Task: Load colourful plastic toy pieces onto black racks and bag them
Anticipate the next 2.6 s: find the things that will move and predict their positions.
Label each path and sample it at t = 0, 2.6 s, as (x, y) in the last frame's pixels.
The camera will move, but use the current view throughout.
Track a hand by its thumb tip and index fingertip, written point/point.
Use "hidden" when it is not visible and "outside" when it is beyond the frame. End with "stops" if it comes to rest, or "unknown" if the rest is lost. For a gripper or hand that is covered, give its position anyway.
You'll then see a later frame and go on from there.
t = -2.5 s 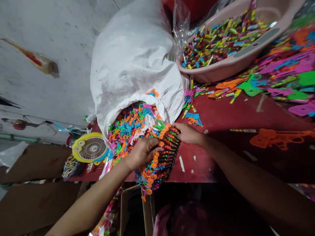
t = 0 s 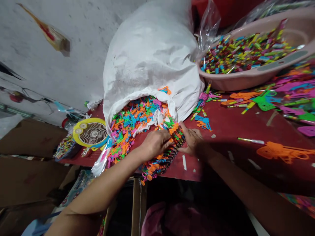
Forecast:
black rack loaded with colourful toy pieces: (164, 151) (196, 148)
left hand: (174, 141)/(167, 145) (169, 152)/(175, 140)
right hand: (178, 146)/(181, 122) (219, 152)/(208, 140)

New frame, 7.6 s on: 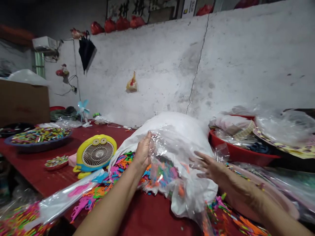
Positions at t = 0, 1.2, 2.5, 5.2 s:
clear plastic bag: (172, 165) (160, 171) (191, 171) (209, 221)
left hand: (152, 130)/(152, 139) (152, 157)/(162, 160) (193, 155)/(182, 158) (197, 235)/(199, 224)

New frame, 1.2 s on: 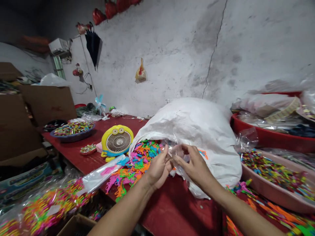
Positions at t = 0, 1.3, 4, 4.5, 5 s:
clear plastic bag: (178, 157) (214, 157) (233, 206) (233, 212) (234, 218)
left hand: (169, 144)/(180, 147) (217, 140)/(203, 143) (220, 217)/(221, 207) unknown
right hand: (176, 154)/(179, 147) (206, 173)/(206, 151) unknown

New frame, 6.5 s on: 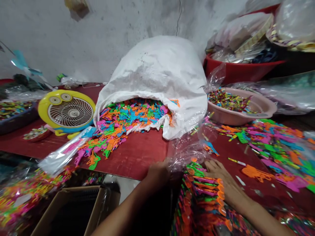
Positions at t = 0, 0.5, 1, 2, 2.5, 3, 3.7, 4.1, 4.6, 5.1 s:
clear plastic bag: (190, 151) (192, 150) (196, 149) (204, 143) (202, 135) (200, 134) (205, 152) (204, 149) (203, 145) (201, 142)
left hand: (173, 169)/(174, 167) (184, 173)/(181, 176) (174, 168)/(168, 153) (180, 164)/(183, 160) (182, 149)/(184, 150) (180, 151)/(181, 147) (177, 193)/(185, 187) (195, 182)/(197, 175) (191, 179)/(198, 173) (201, 176)/(202, 180)
right hand: (203, 177)/(197, 175) (202, 179)/(192, 170) (216, 199)/(208, 185) (214, 165)/(207, 159) (206, 147)/(200, 144) (204, 149)/(198, 146) (223, 201)/(210, 190) (217, 184)/(220, 157) (214, 184)/(212, 153) (211, 174)/(206, 169)

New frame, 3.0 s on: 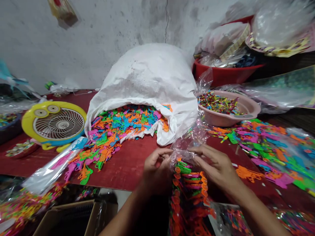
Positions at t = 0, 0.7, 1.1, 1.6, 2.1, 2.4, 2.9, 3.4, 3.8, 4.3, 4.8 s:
clear plastic bag: (190, 141) (195, 159) (194, 156) (192, 153) (191, 149) (195, 155) (199, 149) (204, 144) (207, 143) (205, 139) (204, 140)
left hand: (172, 159)/(172, 154) (170, 204)/(177, 198) (186, 193)/(188, 184) (183, 189)/(189, 181) (191, 186)/(192, 189) (194, 194)/(194, 199) (194, 186)/(197, 189) (206, 192)/(209, 193) (205, 186)/(206, 187) (202, 177)/(204, 181) (203, 172)/(202, 177)
right hand: (194, 156)/(188, 153) (214, 209)/(201, 198) (208, 192)/(208, 164) (204, 192)/(200, 162) (202, 182)/(197, 177) (220, 196)/(213, 187) (212, 196)/(210, 178) (220, 179)/(217, 165) (222, 172)/(215, 163) (217, 165)/(213, 164) (211, 158)/(207, 161)

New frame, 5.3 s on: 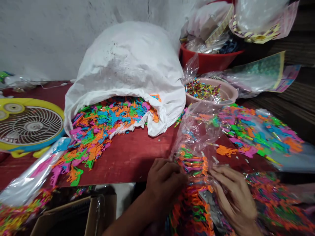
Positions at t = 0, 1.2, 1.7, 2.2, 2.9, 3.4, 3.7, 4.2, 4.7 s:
black rack loaded with colourful toy pieces: (192, 193) hidden (186, 190) (187, 154) (186, 160) (186, 160) (186, 160) (184, 153) (180, 157)
clear plastic bag: (197, 141) hidden (184, 169) (185, 145) (187, 145) (182, 151) (182, 153) (182, 150) (181, 155)

